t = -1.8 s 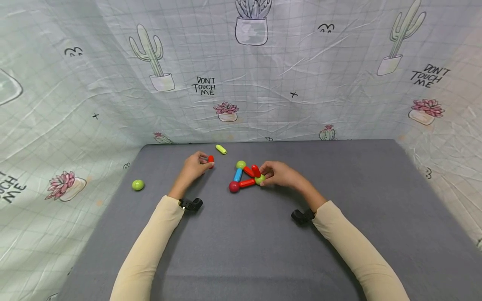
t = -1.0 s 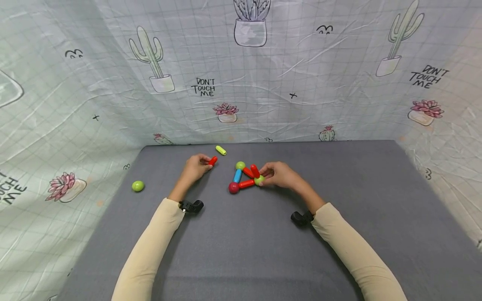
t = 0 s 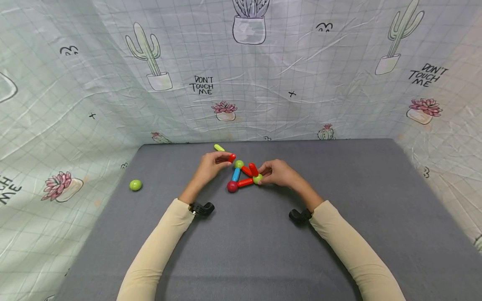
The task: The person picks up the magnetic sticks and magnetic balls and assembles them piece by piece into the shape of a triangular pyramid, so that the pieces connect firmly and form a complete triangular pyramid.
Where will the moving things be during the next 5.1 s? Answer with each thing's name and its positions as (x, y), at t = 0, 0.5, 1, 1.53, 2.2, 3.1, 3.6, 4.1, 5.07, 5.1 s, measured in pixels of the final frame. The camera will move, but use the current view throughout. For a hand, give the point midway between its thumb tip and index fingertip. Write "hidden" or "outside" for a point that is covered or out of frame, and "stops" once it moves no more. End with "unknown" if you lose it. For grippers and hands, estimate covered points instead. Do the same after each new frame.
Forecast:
left hand: (230, 160) (236, 160) (237, 162) (238, 163) (238, 163) (238, 164) (237, 162) (221, 150) (218, 146) (218, 146)

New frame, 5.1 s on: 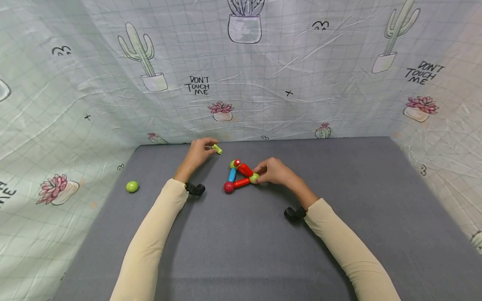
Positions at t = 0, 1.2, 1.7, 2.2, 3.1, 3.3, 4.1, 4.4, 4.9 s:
yellow-green magnetic stick: (217, 149) (218, 150) (218, 151) (218, 152) (219, 151) (220, 152) (222, 163) (221, 166) (221, 169)
left hand: (215, 146) (218, 149) (218, 153) (219, 153) (219, 151) (219, 152) (221, 164) (220, 167) (220, 170)

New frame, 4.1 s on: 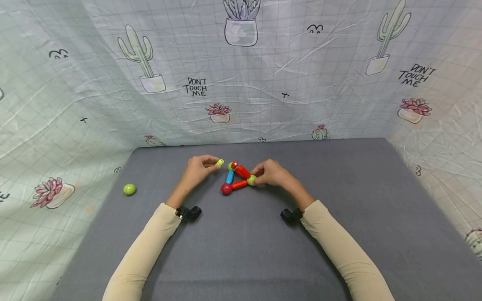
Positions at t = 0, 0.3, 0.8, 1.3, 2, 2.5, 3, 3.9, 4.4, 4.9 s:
yellow-green magnetic stick: (219, 163) (218, 166) (218, 169) (219, 171) (219, 174) (222, 175) (224, 177) (230, 177) stops
left hand: (219, 165) (217, 168) (217, 171) (219, 172) (219, 174) (222, 175) (224, 178) (229, 176) stops

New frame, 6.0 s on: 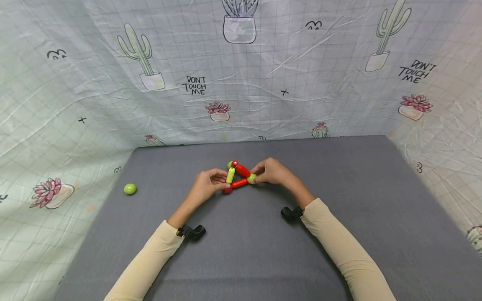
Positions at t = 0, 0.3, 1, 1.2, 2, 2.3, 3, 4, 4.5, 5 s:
red magnetic stick: (235, 164) (235, 164) (235, 164) (233, 165) (230, 170) (233, 174) (237, 176) stops
yellow-green magnetic stick: (230, 175) (230, 175) (231, 175) (232, 175) (237, 178) (245, 178) (250, 178) stops
left hand: (227, 181) (227, 181) (228, 182) (230, 183) (224, 173) (227, 182) (230, 188) (242, 172) stops
right hand: (250, 179) (250, 180) (249, 178) (249, 176) (248, 169) (249, 182) (252, 186) stops

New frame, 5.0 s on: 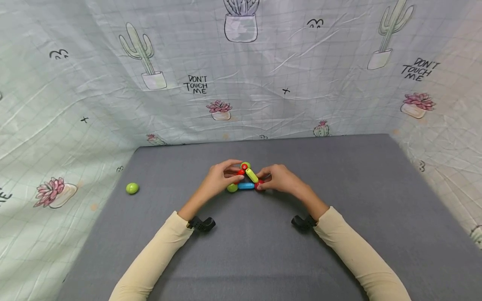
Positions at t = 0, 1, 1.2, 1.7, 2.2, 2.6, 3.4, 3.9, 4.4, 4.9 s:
green magnetic ball: (132, 188) (132, 188) (132, 188) (132, 188) (132, 188) (132, 188) (134, 188) (134, 189) (143, 186) (163, 180)
left hand: (241, 171) (170, 174) (157, 174) (136, 177) (134, 183) (132, 185) (133, 187) (133, 186) (143, 184) (162, 180)

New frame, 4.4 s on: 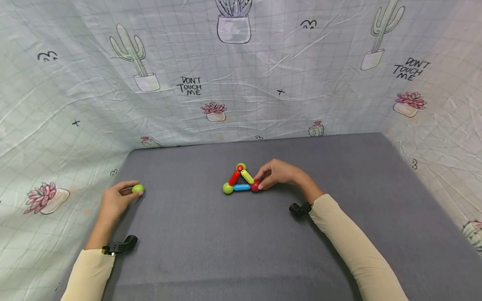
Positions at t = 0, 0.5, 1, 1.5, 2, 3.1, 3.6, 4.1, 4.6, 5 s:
green magnetic ball: (138, 189) (158, 182) (171, 179) (181, 179) (195, 176) (218, 173) (229, 169) (232, 165) (236, 167) (238, 167)
left hand: (138, 187) (157, 183) (170, 180) (181, 180) (195, 176) (219, 174) (230, 170) (233, 166) (236, 168) (238, 168)

